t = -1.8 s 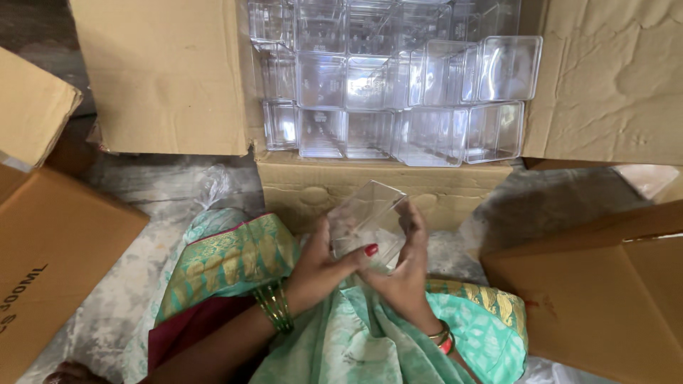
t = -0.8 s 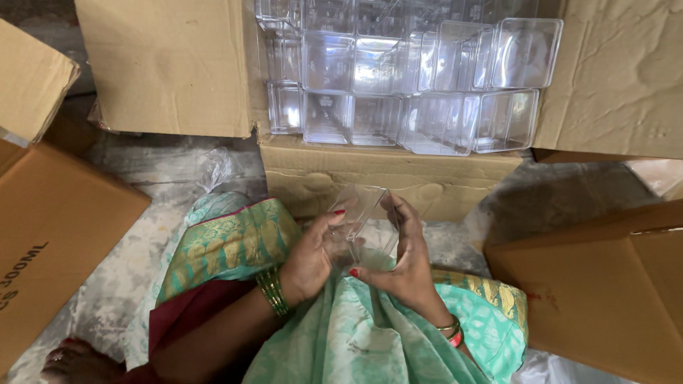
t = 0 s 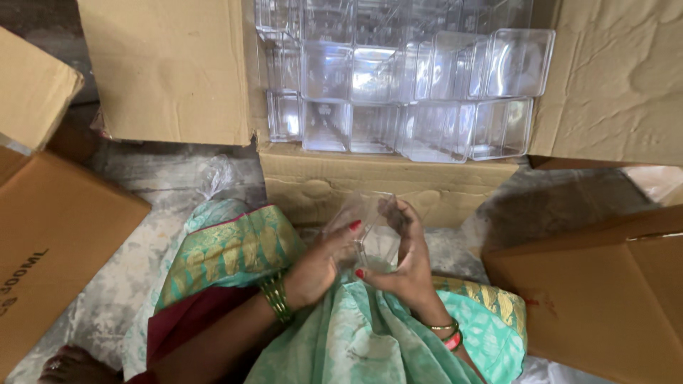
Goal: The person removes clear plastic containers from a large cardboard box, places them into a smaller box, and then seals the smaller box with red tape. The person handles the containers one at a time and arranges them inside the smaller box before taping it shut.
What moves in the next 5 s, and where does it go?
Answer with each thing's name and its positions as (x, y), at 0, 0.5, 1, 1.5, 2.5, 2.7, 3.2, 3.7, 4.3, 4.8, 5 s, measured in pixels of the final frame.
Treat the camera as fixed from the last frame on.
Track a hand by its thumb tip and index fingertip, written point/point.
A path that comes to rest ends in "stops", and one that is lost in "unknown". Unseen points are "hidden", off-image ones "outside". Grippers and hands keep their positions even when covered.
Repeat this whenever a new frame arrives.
clear plastic container: (367, 229) (385, 197) (368, 23) (397, 11) hidden hidden hidden hidden hidden hidden hidden
left hand: (354, 230)/(362, 207) (367, 209)/(358, 182) outside (383, 24)/(367, 32) (336, 138)/(320, 115) (148, 146)/(140, 130) outside (294, 246)/(294, 230) (181, 319)/(217, 291) (249, 278)/(273, 263) (254, 254)/(280, 244)
right hand: (360, 271)/(397, 200) (376, 255)/(435, 202) (407, 243)/(433, 221) (398, 239)/(414, 220) (412, 235)/(420, 224) (464, 234)/(480, 222) (555, 260)/(559, 247) (484, 297)/(491, 289) (474, 333)/(492, 329) (464, 379)/(489, 380) outside

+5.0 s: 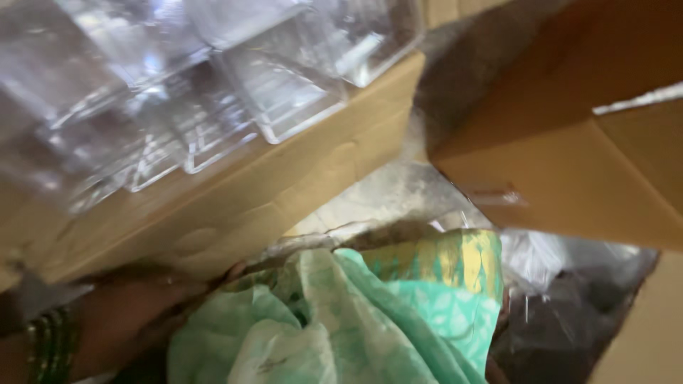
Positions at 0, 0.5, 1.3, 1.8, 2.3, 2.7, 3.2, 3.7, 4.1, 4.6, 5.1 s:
clear plastic container: hidden (445, 231) (431, 212) (243, 225) (110, 145) hidden hidden hidden hidden hidden hidden
small orange cardboard box: (582, 139) (582, 139) (582, 139) (582, 139) (636, 100) (664, 209) (598, 375) (577, 272) (549, 198) (547, 192) (561, 149)
left hand: (191, 324)/(214, 287) (165, 282)/(191, 248) (209, 279)/(224, 229) (230, 234)/(231, 189) (126, 136)/(102, 111) (125, 96)/(79, 41) (435, 380)/(476, 250) outside (546, 333)/(526, 275) (556, 342)/(581, 237) (519, 331)/(572, 246)
right hand: (456, 287)/(481, 277) (452, 284)/(482, 270) (407, 229)/(436, 197) (246, 292)/(229, 216) (621, 74)/(673, 100) (570, 217)/(616, 249) (373, 350)/(401, 358) outside outside outside outside

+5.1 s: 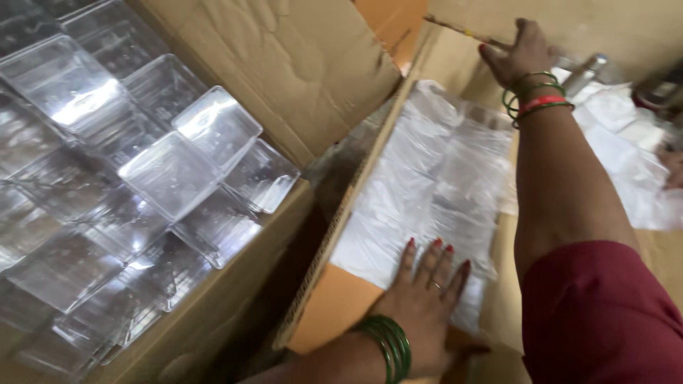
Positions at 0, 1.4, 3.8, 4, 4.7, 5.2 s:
small orange cardboard box: (427, 203) (411, 227) (405, 236) (410, 230) (391, 230) (381, 243)
left hand: (459, 351)/(458, 264) (287, 152)/(279, 110) (418, 177)/(415, 157) (429, 171)/(426, 148) (344, 300)/(304, 258) (269, 284)/(254, 234)
right hand: (474, 41)/(519, 10) (413, 134)/(439, 110) unknown

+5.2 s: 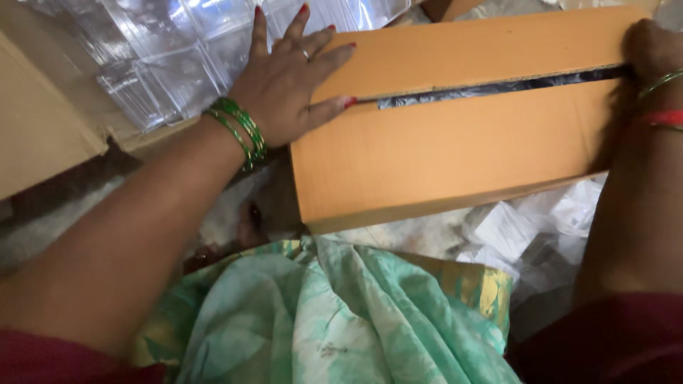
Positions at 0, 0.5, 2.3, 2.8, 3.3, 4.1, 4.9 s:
small orange cardboard box: (470, 117) (460, 150) hidden (423, 125) (448, 173) stops
red tape roll: hidden hidden hidden outside (366, 113) (445, 100) (442, 60)
left hand: (345, 104)/(346, 48) (474, 182)/(436, 77) outside outside (337, 70)/(346, 78) (405, 68)/(410, 54) (393, 27)/(418, 39)
right hand: (613, 10)/(633, 26) (646, 87)/(667, 100) unknown

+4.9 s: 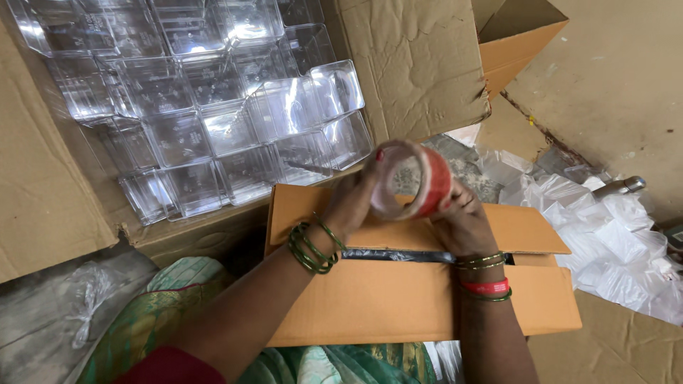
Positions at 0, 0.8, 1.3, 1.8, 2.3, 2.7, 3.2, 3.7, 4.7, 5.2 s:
red tape roll: (411, 181) (428, 175) (429, 180) (426, 180) (423, 179) (424, 176) (417, 171) (425, 177) (421, 175) (417, 175)
left hand: (378, 157)/(392, 164) (407, 197)/(402, 189) (409, 200)/(408, 194) (404, 196)/(415, 179) (403, 186)/(405, 176) (404, 192)/(407, 176) (401, 183)/(406, 157) (408, 195)/(425, 166) (409, 191)/(417, 172) (405, 185)/(408, 175)
right hand: (446, 199)/(428, 177) (472, 174)/(451, 160) (466, 182)/(456, 178) (462, 180)/(447, 168) (453, 181)/(443, 178) (454, 178)/(444, 173) (429, 184)/(417, 161) (468, 172)/(448, 161) (455, 178)/(441, 161) (448, 178)/(433, 162)

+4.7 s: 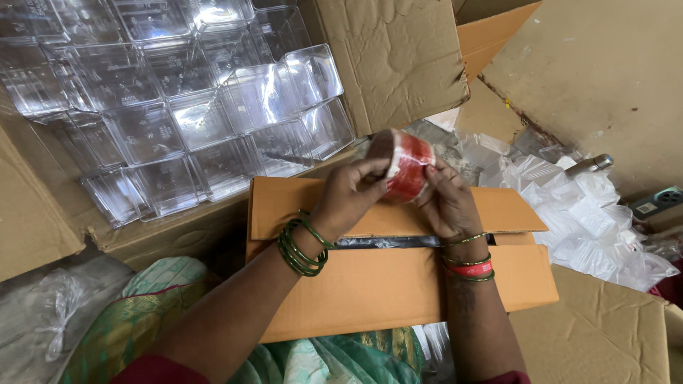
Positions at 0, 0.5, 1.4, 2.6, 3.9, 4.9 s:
red tape roll: (399, 165) (396, 166) (380, 163) (411, 162) (396, 166) (398, 162)
left hand: (388, 182)/(395, 163) (384, 177)/(387, 166) (361, 155)/(361, 163) (386, 184)/(390, 168) (383, 178)/(384, 167) (382, 173)/(392, 158)
right hand: (433, 168)/(419, 151) (426, 168)/(411, 152) (388, 192)/(384, 155) (456, 156)/(440, 146) (437, 157)/(414, 146) (438, 153)/(420, 143)

